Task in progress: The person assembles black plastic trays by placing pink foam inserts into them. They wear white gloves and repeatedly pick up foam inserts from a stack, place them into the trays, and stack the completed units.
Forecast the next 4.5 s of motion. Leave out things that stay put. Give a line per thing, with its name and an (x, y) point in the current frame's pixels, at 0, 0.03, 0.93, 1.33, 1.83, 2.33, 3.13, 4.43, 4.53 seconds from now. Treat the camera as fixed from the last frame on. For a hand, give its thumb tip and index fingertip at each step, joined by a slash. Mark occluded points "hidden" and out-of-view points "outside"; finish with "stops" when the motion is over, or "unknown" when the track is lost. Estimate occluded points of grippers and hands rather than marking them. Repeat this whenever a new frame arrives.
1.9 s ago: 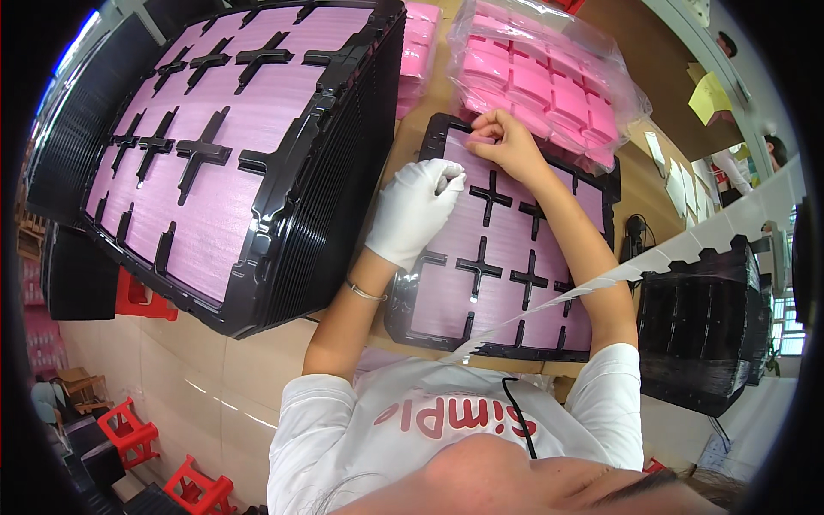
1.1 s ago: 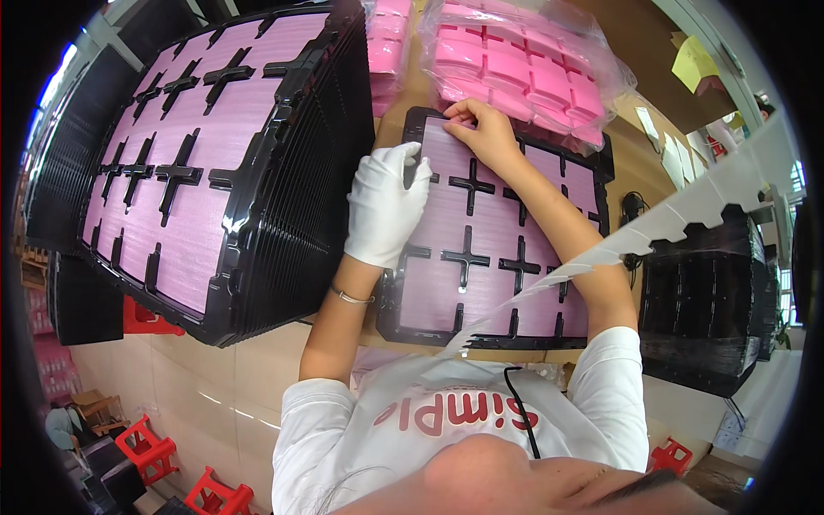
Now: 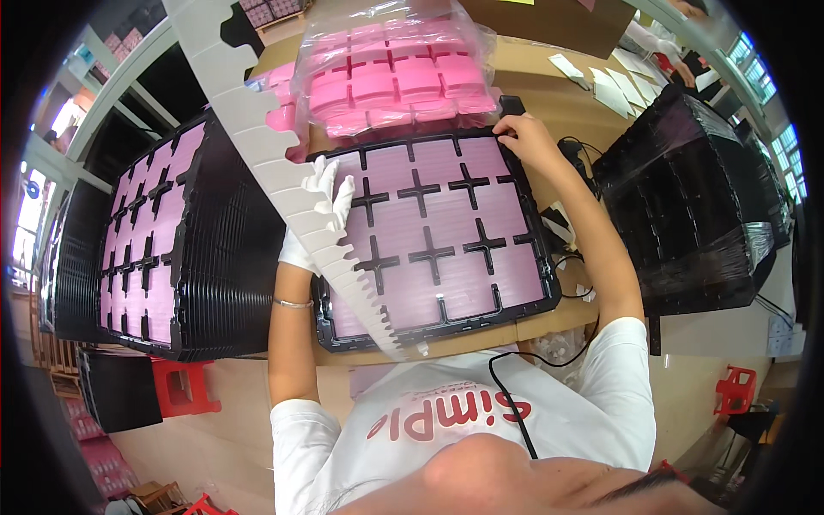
black plastic tray: (427, 229) (427, 229) (427, 229) (427, 229) (427, 229) (427, 229) (427, 229) (362, 241) (273, 227)
pink foam insert: (427, 229) (427, 229) (429, 230) (429, 229) (428, 228) (428, 228) (428, 228) (360, 254) (270, 232)
left hand: (346, 186)/(332, 164) (347, 186)/(333, 164) (354, 197)/(345, 178) (355, 200)/(342, 175) (351, 194)/(334, 167) (351, 182)/(338, 156) (364, 263)/(372, 235) (221, 311)/(193, 275) (116, 307)/(94, 278)
right hand: (503, 140)/(499, 133) (502, 141)/(498, 132) (490, 149)/(494, 145) (492, 140)/(494, 120) (506, 135)/(510, 117) (484, 157)/(477, 132) (506, 234)/(491, 208) (601, 286)/(594, 230) (607, 288)/(600, 235)

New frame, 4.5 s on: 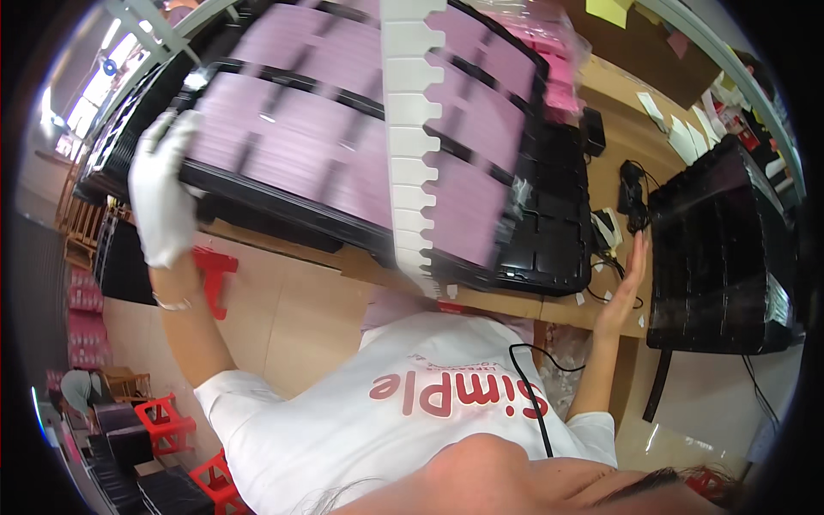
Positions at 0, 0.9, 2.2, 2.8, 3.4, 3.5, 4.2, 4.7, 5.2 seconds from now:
black plastic tray: (367, 122) (243, 100) (237, 106) stops
pink foam insert: (367, 118) (243, 98) (237, 106) stops
long white strip of adhesive tabs: (409, 142) (409, 142) (409, 142) (409, 142) (409, 142) (423, 155) (373, 133) (350, 118) (351, 118)
small white adhesive tab: hidden hidden hidden hidden hidden hidden (416, 247) (427, 120) (431, 122)
left hand: (196, 133)/(185, 106) (191, 113)/(196, 90) (306, 233)/(297, 220) (316, 224)/(308, 207) (432, 261)/(425, 232) (433, 249)/(428, 238) (407, 219)/(402, 217) (390, 206)/(393, 204) (396, 215)/(396, 206)
right hand: (635, 281)/(639, 237) (610, 269)/(614, 234) (286, 513)/(257, 492) (271, 490)/(249, 484) (499, 229)/(492, 218) (480, 249)/(481, 221) (425, 258)/(429, 249) (426, 117)/(429, 114) (433, 116)/(437, 115)

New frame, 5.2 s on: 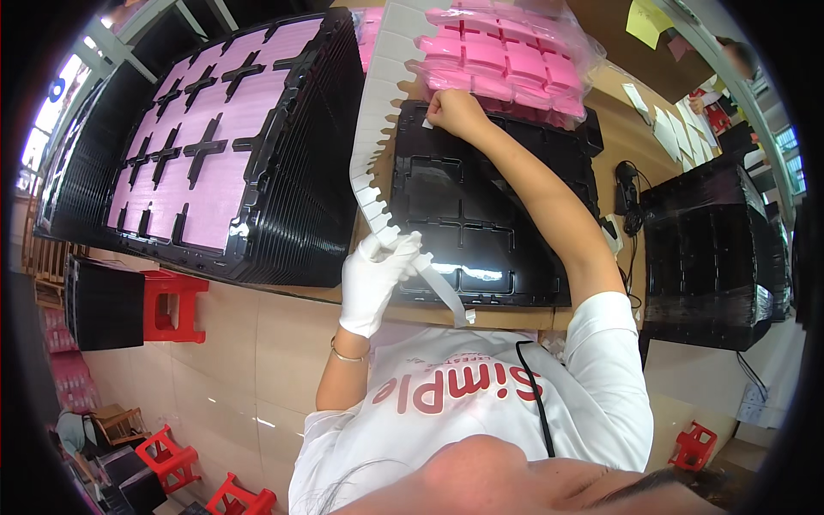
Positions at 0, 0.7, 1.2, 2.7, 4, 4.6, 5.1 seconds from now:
long white strip of adhesive tabs: (367, 142) (358, 178) (331, 186) (404, 112) (492, 159) (521, 162) (517, 156)
small white adhesive tab: hidden hidden hidden hidden (489, 256) (568, 269) (564, 270)
left hand: (414, 246)/(410, 233) (409, 252)/(407, 241) (390, 255)/(384, 251) (424, 230)/(420, 235) (485, 258)/(476, 256) (498, 253)/(492, 256) (495, 253)/(489, 257)
right hand: (430, 117)/(434, 115) (429, 274)/(429, 262) (419, 257)/(429, 249) (547, 173)/(549, 173) (495, 269)/(491, 256) (571, 270)/(579, 268) (568, 271)/(574, 270)

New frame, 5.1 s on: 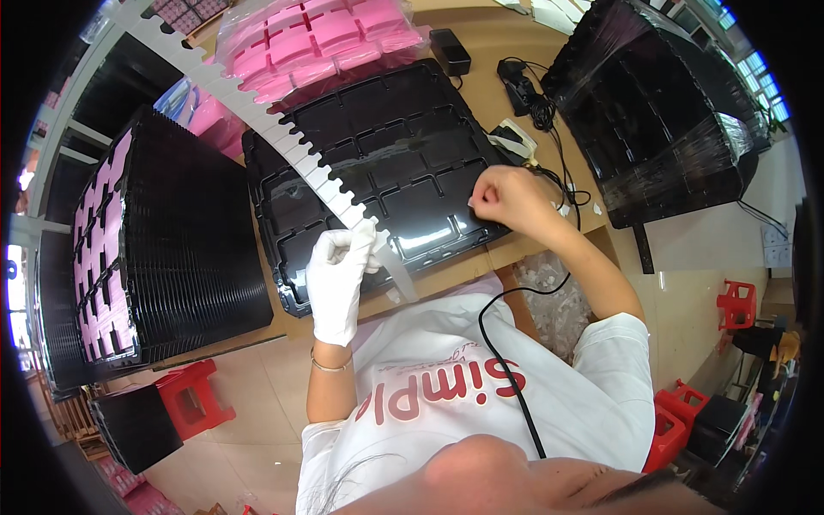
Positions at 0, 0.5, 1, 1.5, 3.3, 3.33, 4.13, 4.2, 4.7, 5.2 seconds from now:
pink foam insert: hidden hidden (309, 37) (327, 23) (326, 68) (328, 72) (369, 174) stops
long white strip of adhesive tabs: (286, 142) (253, 160) (253, 184) stops
left hand: (366, 232)/(366, 237) (344, 301)/(338, 302) (318, 258)/(314, 239) (323, 253)/(319, 242) (235, 95)/(255, 85) (229, 97)/(255, 85) (305, 245)/(269, 237) (309, 249)/(269, 241) (257, 222)/(228, 214) (288, 180)/(285, 150)
right hand: (477, 205)/(484, 200) (602, 283)/(607, 285) (411, 37)/(405, 28) (346, 44)/(346, 37) (425, 62)/(419, 60) (426, 63)/(420, 62) (481, 181)/(489, 161) (484, 181)/(492, 160) (496, 139)/(506, 117) (435, 97)/(432, 78)

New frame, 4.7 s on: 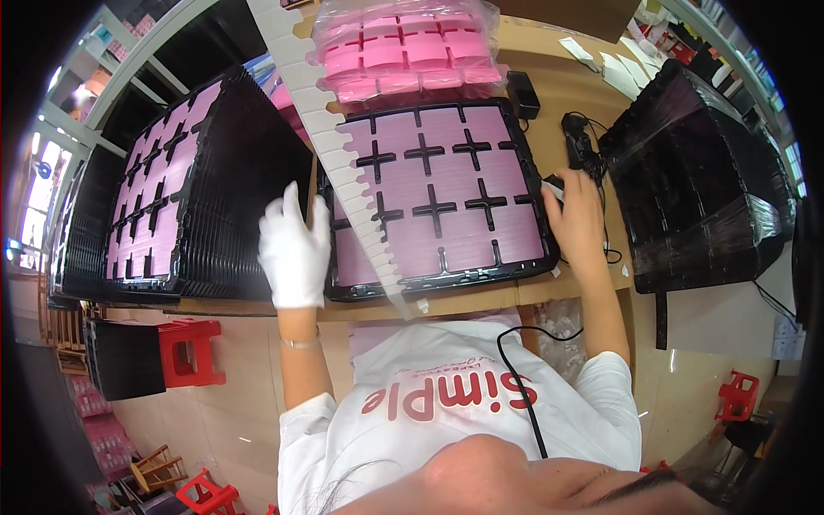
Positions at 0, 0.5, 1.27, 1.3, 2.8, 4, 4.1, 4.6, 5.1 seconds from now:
black plastic tray: (431, 188) (431, 188) (426, 184) (423, 179) (146, 199) (149, 189) stops
pink foam insert: (431, 188) (431, 188) (424, 182) (420, 178) (141, 202) (149, 189) stops
left hand: (319, 202)/(293, 187) (353, 174)/(357, 146) (338, 253)/(317, 235) (340, 245)/(325, 227) (195, 233)/(182, 211) (192, 218)/(184, 213) stops
right hand: (550, 185)/(562, 166) (503, 134)/(503, 116) (557, 246)/(555, 197) (563, 248)/(562, 196) (574, 187)/(555, 154) (522, 210)/(507, 185) (520, 208)/(504, 185) (520, 205)/(505, 184) (518, 202)/(504, 183)

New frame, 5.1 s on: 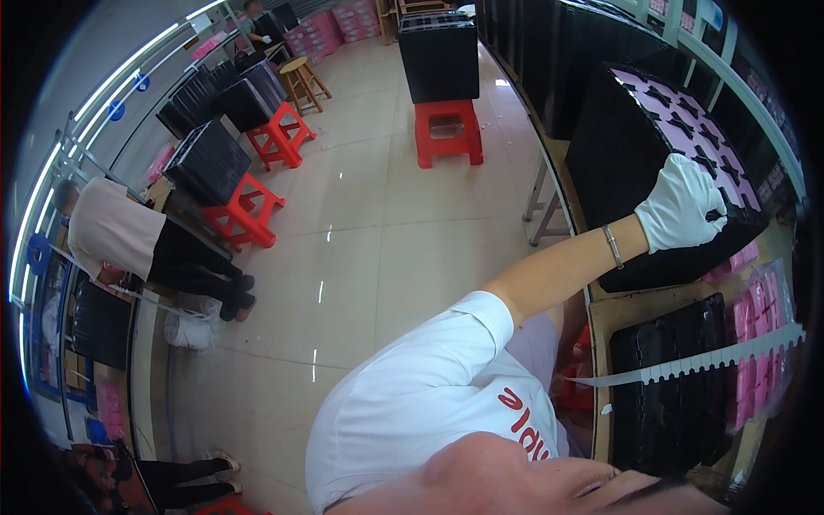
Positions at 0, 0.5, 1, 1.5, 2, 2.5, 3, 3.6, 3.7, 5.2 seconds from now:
long white strip of adhesive tabs: (693, 363) (693, 363) (693, 363) (693, 363) (693, 363) (693, 363) (693, 363) (689, 293) (686, 279) (678, 278)
left hand: (718, 221)/(714, 210) (718, 223)/(714, 213) (717, 221)/(714, 211) (718, 221)/(713, 215) (717, 220)/(711, 215) (712, 214)/(704, 210) (672, 284)/(688, 271) (661, 375)/(658, 373) (659, 369)/(657, 366) (669, 322)/(666, 319)
right hand: (669, 467)/(676, 453) (671, 468)/(676, 455) (671, 470)/(675, 456) (672, 467)/(677, 454) (674, 468)/(677, 455) (675, 472)/(678, 459) outside/(661, 509) (645, 398)/(657, 393) (642, 387)/(647, 385) (654, 362)/(661, 359)

